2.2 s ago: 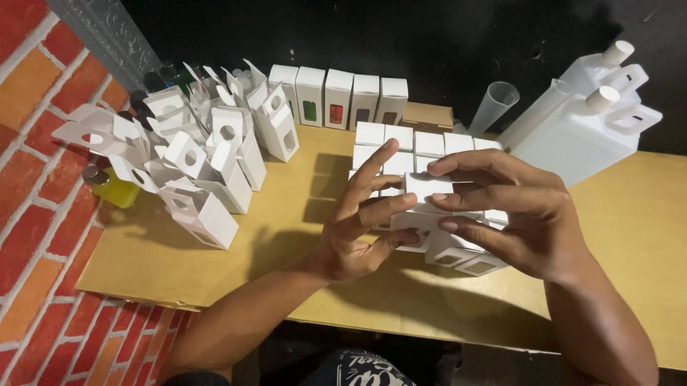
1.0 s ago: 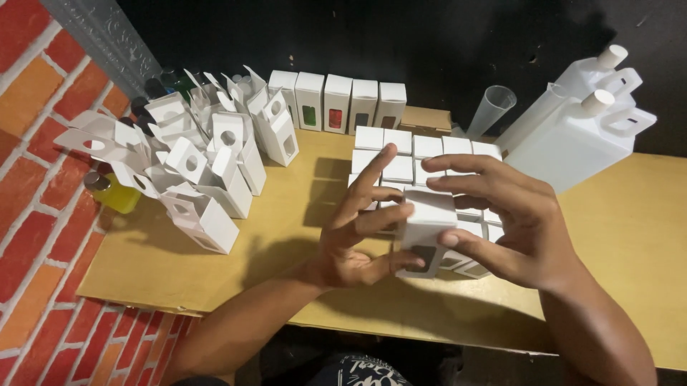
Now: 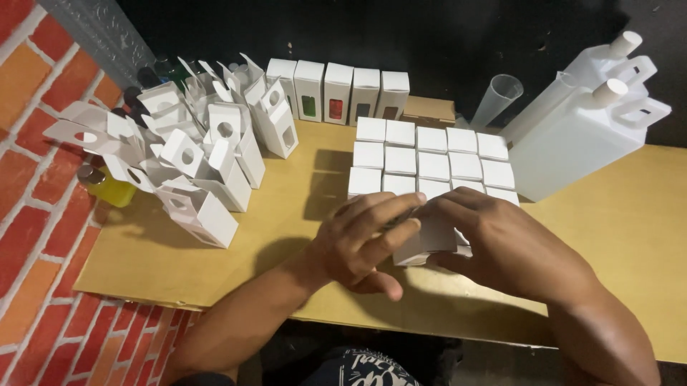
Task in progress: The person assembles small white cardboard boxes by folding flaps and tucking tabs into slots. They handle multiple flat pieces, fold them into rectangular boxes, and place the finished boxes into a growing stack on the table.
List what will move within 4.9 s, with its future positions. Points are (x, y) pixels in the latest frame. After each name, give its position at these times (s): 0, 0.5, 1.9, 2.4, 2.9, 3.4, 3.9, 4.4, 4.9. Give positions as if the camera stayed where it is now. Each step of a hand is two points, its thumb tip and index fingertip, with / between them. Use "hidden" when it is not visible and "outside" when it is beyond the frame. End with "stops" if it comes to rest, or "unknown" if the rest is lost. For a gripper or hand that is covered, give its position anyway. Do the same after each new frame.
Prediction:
closed white window box: (423, 238) (393, 249) (404, 238) (436, 241) (436, 241) (436, 241) (436, 241) (436, 241) hidden
white window box with open flaps: (279, 128) (279, 128) (286, 131) (290, 129) (329, 196) (376, 258) (381, 258) (423, 230) (448, 229)
left hand: (397, 299)/(413, 221) (395, 324)/(407, 232) (288, 119)/(290, 105) (289, 120)/(310, 137) (298, 167)/(296, 170) (356, 200)/(352, 187) (373, 222)/(350, 207) (403, 257)/(402, 159) (410, 271)/(402, 187)
right hand: (428, 262)/(420, 217) (427, 254)/(420, 228) (433, 239)/(417, 243) (416, 274)/(397, 234) (416, 256)/(419, 209) (415, 249)/(412, 197) (428, 252)/(417, 233) (514, 210)/(525, 207) (525, 307)/(525, 202)

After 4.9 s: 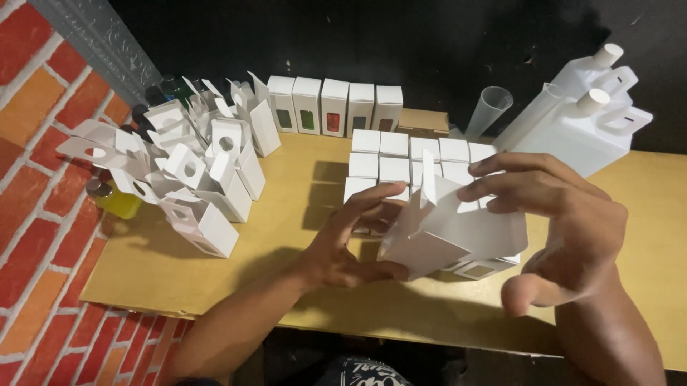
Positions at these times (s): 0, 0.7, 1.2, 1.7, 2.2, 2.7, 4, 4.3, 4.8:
white window box with open flaps: (432, 236) (427, 228) (424, 231) (418, 229) (399, 246) (400, 247) (440, 228) (439, 237) (440, 224)
left hand: (401, 279)/(389, 198) (411, 270)/(373, 209) (403, 263)/(389, 202) (417, 256)/(403, 227) (378, 259)/(382, 231) (372, 253)/(377, 245) (357, 257)/(384, 191) (400, 247)/(372, 234) (410, 240)/(379, 229)
right hand: (504, 309)/(502, 208) (471, 244)/(481, 242) (488, 248)/(472, 222) (430, 259)/(445, 258) (439, 251)/(473, 260) (434, 275)/(471, 269) (434, 219)/(438, 184) (430, 241)/(436, 194) (419, 271)/(453, 193)

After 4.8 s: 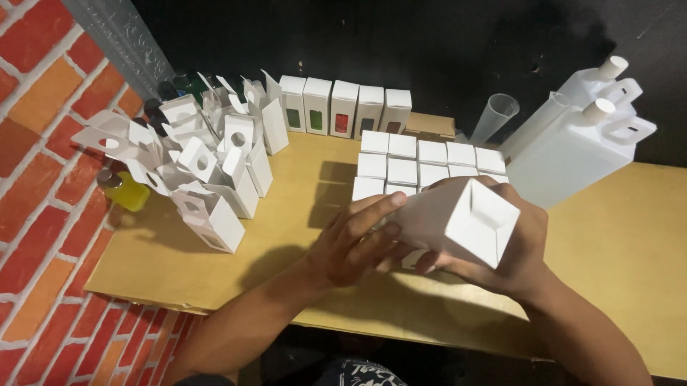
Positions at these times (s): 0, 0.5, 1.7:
white window box with open flaps: (451, 223) (431, 178) (435, 207)
left hand: (418, 239)/(393, 225) (395, 243)/(392, 181) (405, 243)/(408, 182)
right hand: (429, 269)/(464, 194) (488, 187)/(517, 157) (426, 257)/(415, 198)

